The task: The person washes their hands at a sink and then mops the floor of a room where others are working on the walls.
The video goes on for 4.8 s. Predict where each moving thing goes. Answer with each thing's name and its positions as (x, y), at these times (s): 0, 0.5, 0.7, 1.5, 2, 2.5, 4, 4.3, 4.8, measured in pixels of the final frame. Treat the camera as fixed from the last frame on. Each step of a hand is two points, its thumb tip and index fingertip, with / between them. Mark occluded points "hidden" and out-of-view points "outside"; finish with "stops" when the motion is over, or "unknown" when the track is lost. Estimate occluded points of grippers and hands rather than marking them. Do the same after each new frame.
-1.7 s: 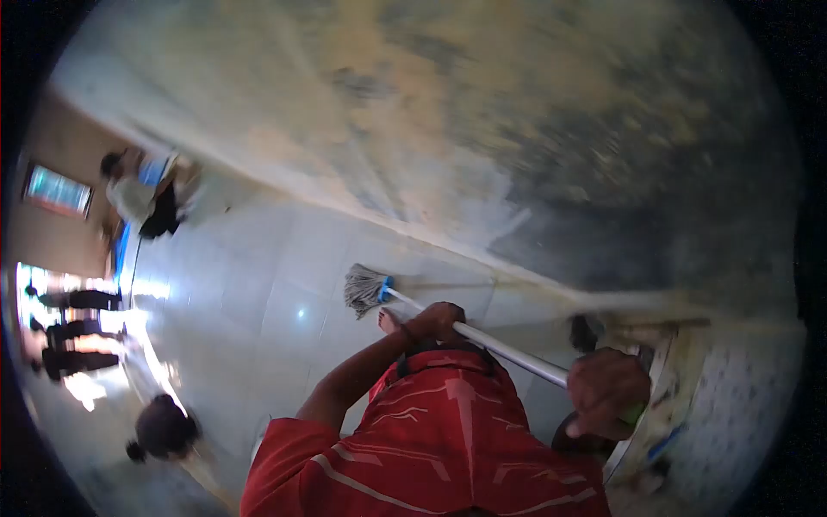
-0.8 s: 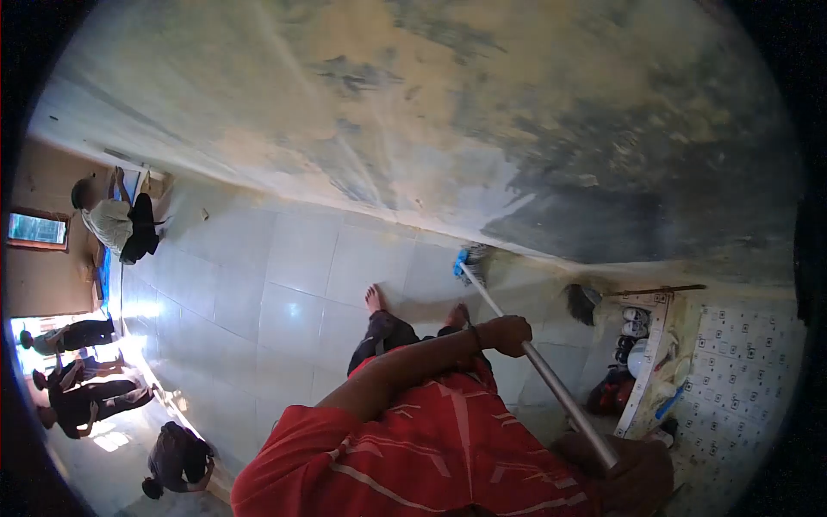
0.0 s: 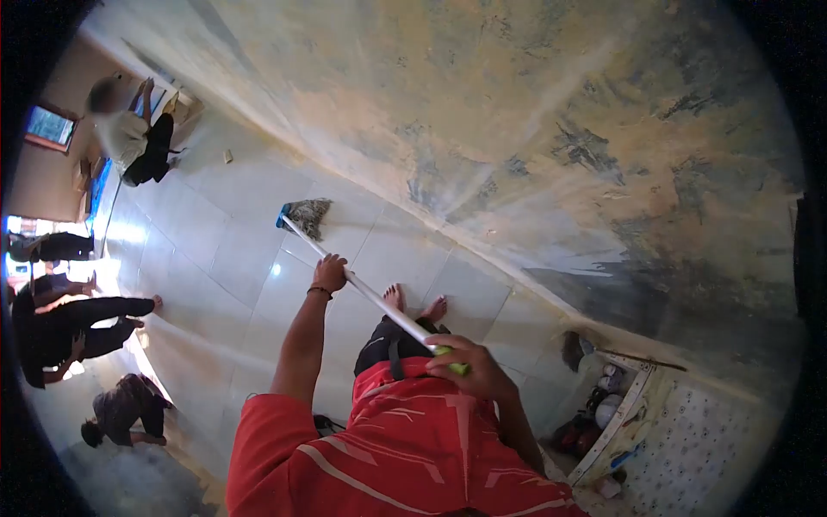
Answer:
string mop with silver handle and green tip: (351, 278) (493, 311) (531, 336) (414, 269) (300, 206) (450, 278) (482, 330) (387, 252) (387, 238)
left hand: (352, 273)/(344, 264) (479, 314)/(489, 305) (515, 338)/(514, 332) (459, 314)/(453, 308) (326, 234)/(326, 227) (435, 286)/(435, 280) (471, 327)/(467, 321) (378, 250)/(374, 248) (383, 241)/(389, 241)
right hand: (439, 373)/(436, 365) (656, 407)/(650, 387) (670, 418)/(677, 405) (615, 363)/(625, 361) (369, 280)/(375, 266) (539, 331)/(538, 337) (585, 391)/(585, 390) (447, 290)/(449, 295) (453, 292)/(458, 293)

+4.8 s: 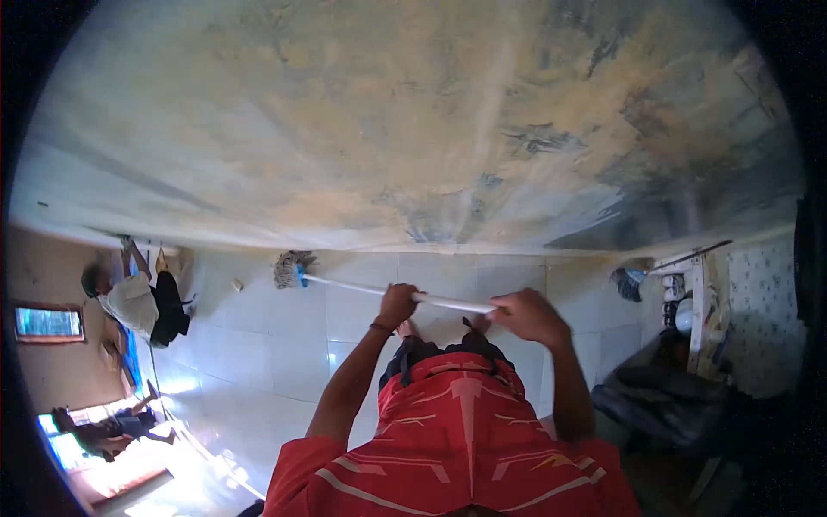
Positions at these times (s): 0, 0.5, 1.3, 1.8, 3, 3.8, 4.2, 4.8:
string mop with silver handle and green tip: (416, 297) (532, 305) (453, 310) (394, 251) (361, 347) (319, 363) (321, 376) (307, 373)
left hand: (414, 298)/(419, 294) (574, 323)/(561, 324) (524, 317)/(522, 316) (424, 251)/(421, 265) (241, 467)/(257, 452) (211, 443)/(224, 436) (234, 500)/(232, 473) outside
right hand: (493, 317)/(497, 313) (679, 340)/(691, 320) (606, 348)/(610, 330) (416, 296)/(412, 198) (386, 337)/(394, 331) (358, 353)/(363, 343) (370, 351)/(371, 344) (324, 334)/(335, 328)

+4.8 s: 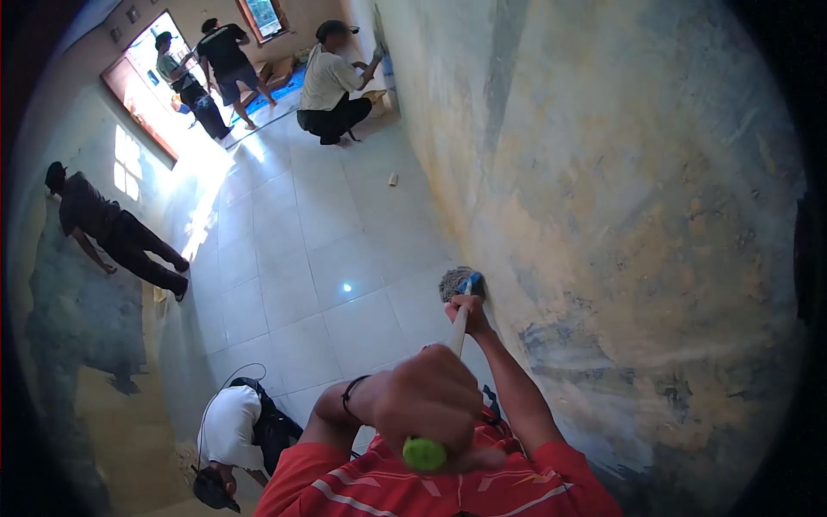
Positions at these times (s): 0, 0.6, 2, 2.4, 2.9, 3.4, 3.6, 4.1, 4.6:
string mop with silver handle and green tip: (460, 323) (516, 336) (486, 284) (497, 324) (531, 435) (533, 401) (526, 366) (519, 364) (549, 437)
left hand: (497, 452)/(442, 438) (559, 241)/(533, 255) (546, 252)/(493, 261) (523, 213)/(493, 222) (549, 358)/(532, 356) (576, 393)/(556, 387) (569, 442)/(541, 422) (544, 363)/(520, 360) (594, 409)/(575, 401)
right hand: (449, 305)/(459, 312) (498, 357)/(503, 362) (462, 288)/(463, 293) (485, 344)/(490, 352) (510, 448)/(512, 450) (500, 391)/(504, 393) (485, 346)/(488, 348) (476, 347)/(478, 350) (519, 421)/(517, 424)

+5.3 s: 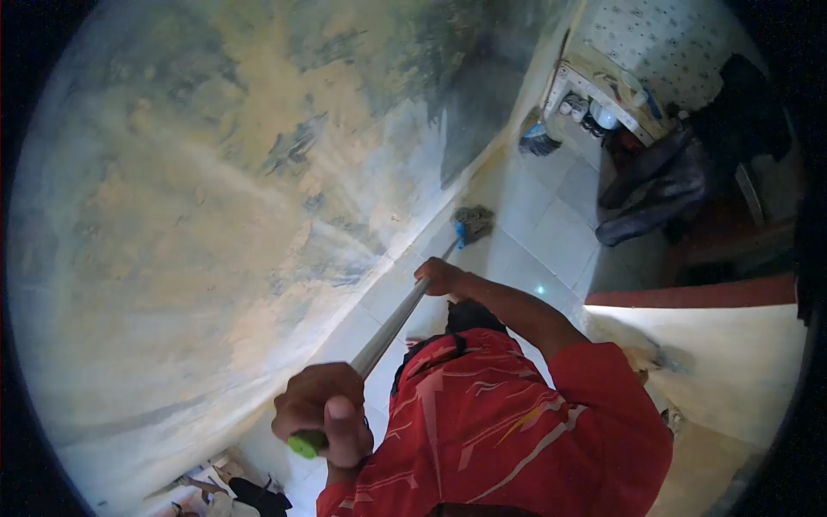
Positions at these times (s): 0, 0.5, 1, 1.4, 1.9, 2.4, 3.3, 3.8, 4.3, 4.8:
string mop with silver handle and green tip: (417, 292) (317, 420) (337, 394) (378, 315) (376, 318) (312, 418) (308, 391) (364, 347) (328, 432) (321, 427)
left hand: (337, 400)/(332, 415) outside outside (296, 418)/(303, 433) (281, 401)/(291, 418) outside (193, 466)/(212, 481) (262, 420)/(280, 437) outside (253, 513)/outside
right hand: (424, 289)/(428, 283) (342, 396)/(343, 389) (368, 376)/(369, 372) (407, 314)/(406, 313) (414, 303)/(415, 300) (354, 394)/(355, 389) (349, 366)/(353, 356) (406, 316)/(411, 307) (349, 405)/(350, 392) (349, 390)/(351, 379)

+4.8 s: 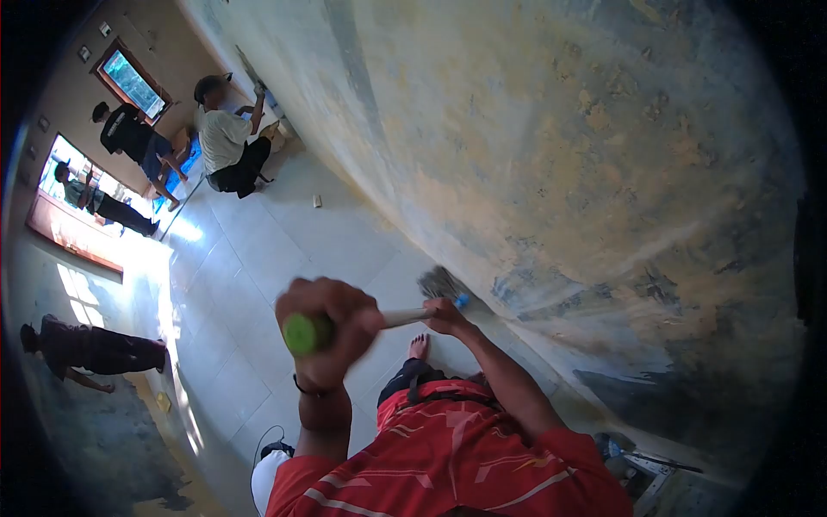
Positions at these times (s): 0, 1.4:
left hand: (379, 309)/(339, 329) (522, 422)/(491, 427)

